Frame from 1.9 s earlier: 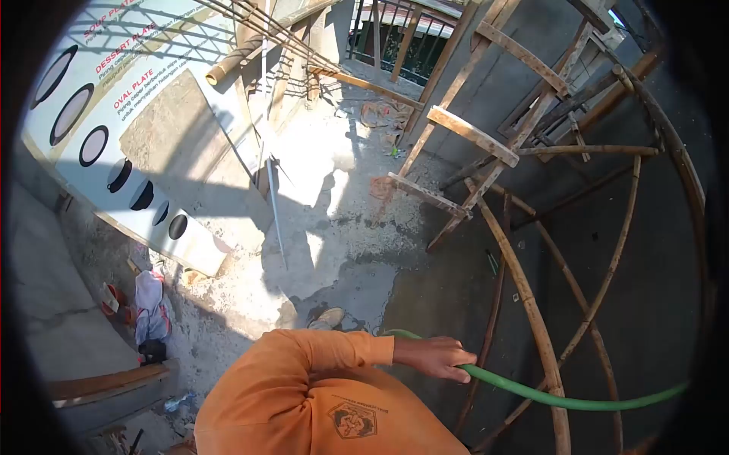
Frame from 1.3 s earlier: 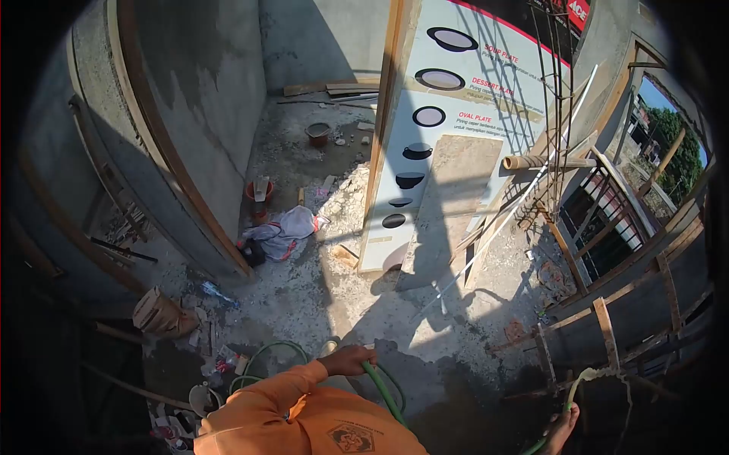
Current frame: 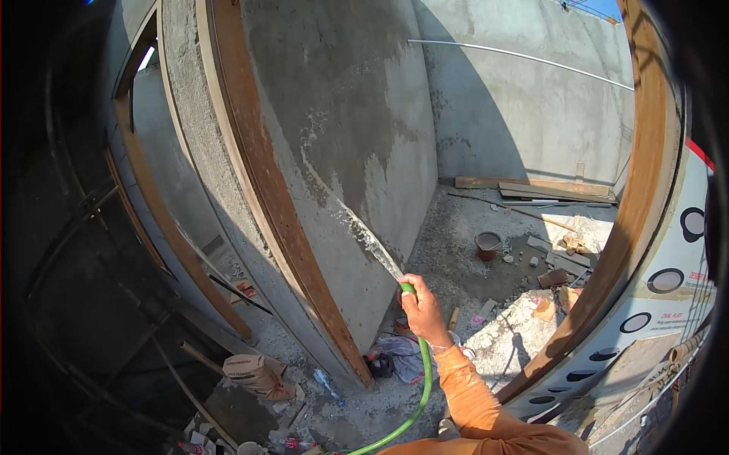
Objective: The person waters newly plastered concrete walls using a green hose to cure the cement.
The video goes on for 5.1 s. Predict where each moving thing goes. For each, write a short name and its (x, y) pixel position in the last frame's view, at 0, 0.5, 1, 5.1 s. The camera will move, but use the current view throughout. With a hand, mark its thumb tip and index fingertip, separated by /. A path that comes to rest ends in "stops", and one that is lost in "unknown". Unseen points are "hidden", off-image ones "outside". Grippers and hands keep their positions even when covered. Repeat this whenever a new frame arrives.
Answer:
green garden hose: (426, 381) hidden hidden (428, 193)

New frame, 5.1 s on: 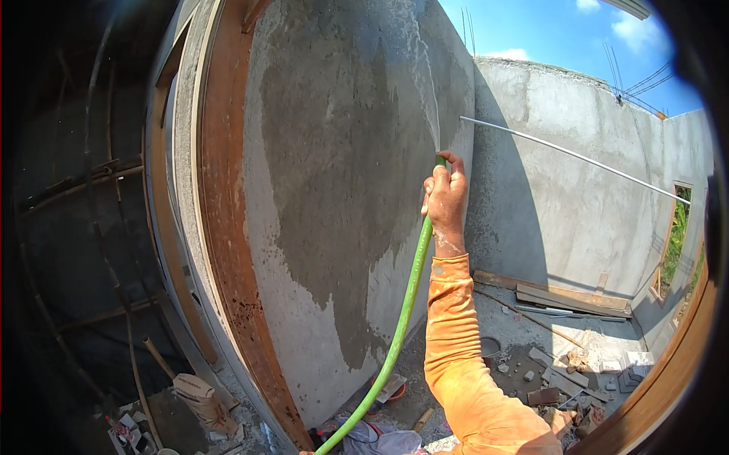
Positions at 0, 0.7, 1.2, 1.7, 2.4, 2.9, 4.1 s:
green garden hose: (402, 330) (432, 344) (437, 341) (451, 336) (467, 333) (472, 326) (461, 329)
left hand: outside outside outside (354, 446)/(354, 446) (366, 444)/(367, 437) (374, 441)/(373, 435) (362, 443)/(360, 438)
right hand: (443, 172)/(440, 160) (478, 200)/(476, 189) (483, 210)/(481, 203) (493, 212)/(492, 205) (507, 214)/(507, 206) (511, 209)/(510, 202) (479, 210)/(476, 200)

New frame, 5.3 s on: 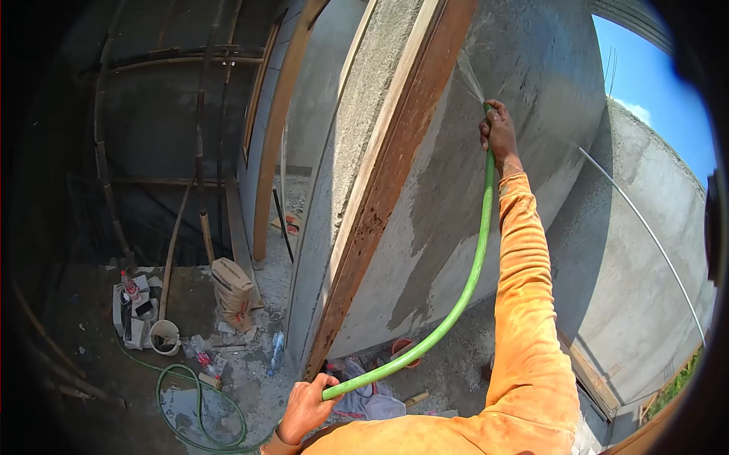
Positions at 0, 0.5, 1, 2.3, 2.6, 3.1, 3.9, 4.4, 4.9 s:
green garden hose: (465, 299) (432, 418) (438, 420) (521, 357) (528, 352) (530, 355) (523, 374) (512, 381) (498, 398)
left hand: (341, 393)/(332, 386) (309, 414)/(306, 406) (330, 419)/(330, 410) (399, 395)/(403, 396) (404, 390)/(408, 391) (409, 388)/(413, 388) (407, 388)/(407, 391) (396, 387)/(395, 391) (395, 401)/(395, 393)
right hand: (489, 114)/(483, 106) (414, 299)/(412, 296) (479, 271)/(479, 263) (573, 275)/(574, 269) (577, 276)/(578, 270) (579, 284)/(581, 278) (570, 298)/(570, 292) (552, 303)/(551, 297) (541, 322)/(541, 318)

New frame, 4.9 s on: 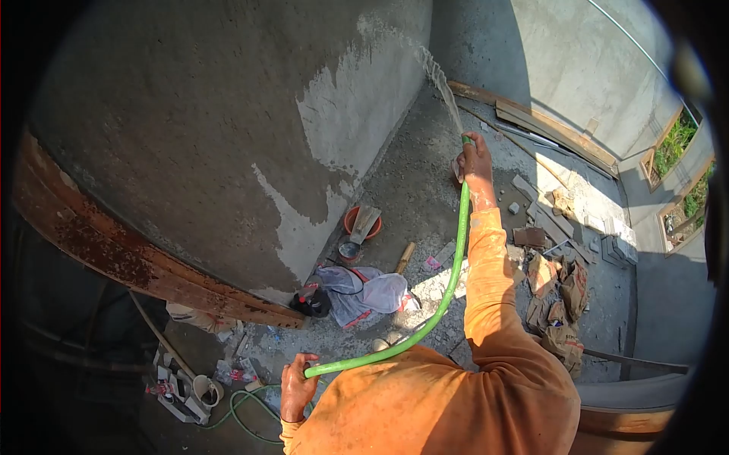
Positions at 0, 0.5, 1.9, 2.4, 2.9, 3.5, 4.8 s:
green garden hose: (442, 309) (427, 310) (486, 127) (494, 131) (522, 123) (527, 128) (520, 108)
left hand: (321, 370)/(315, 361) (308, 378)/(304, 372) (405, 211)/(402, 210) (441, 180)/(435, 180) (462, 165)/(455, 165) (461, 176)/(452, 176) (463, 208)/(452, 206)
right hand: (461, 147)/(458, 138) (466, 163)/(463, 151) (494, 70)/(493, 60) (500, 49)/(499, 40) (520, 40)/(519, 33) (528, 40)/(526, 32) (536, 34)/(535, 27)

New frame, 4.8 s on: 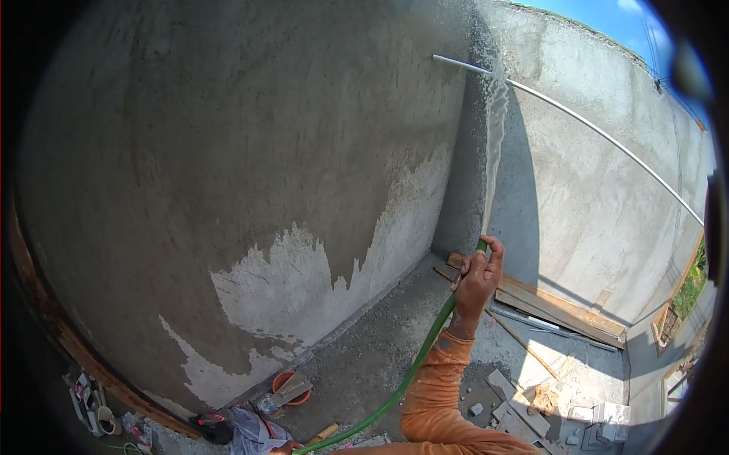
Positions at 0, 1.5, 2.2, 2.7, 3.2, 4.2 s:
green garden hose: (410, 375) hidden hidden (203, 307) (97, 318) (323, 365)

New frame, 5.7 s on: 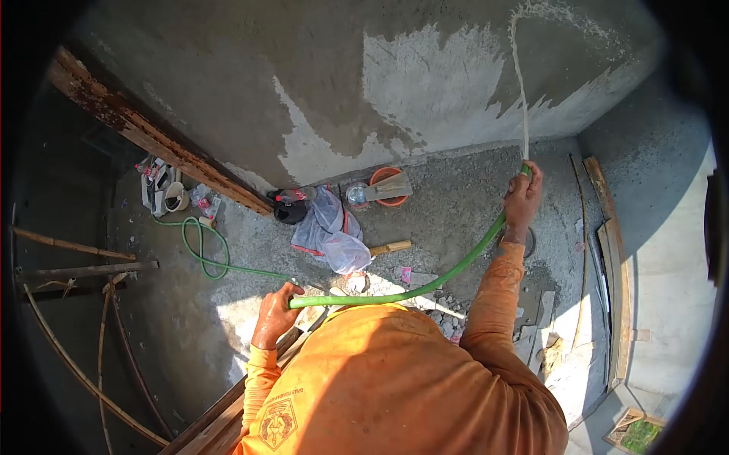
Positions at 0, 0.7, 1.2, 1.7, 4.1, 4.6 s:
green garden hose: (439, 282) (411, 287) (441, 270) (496, 287) hidden hidden
left hand: (303, 303)/(299, 294) (298, 307)/(295, 297) (302, 301)/(297, 293) (324, 276)/(325, 275) unknown
right hand: (526, 176)/(526, 163) (420, 172)/(413, 159) (533, 181)/(535, 171) (602, 218)/(608, 211) unknown

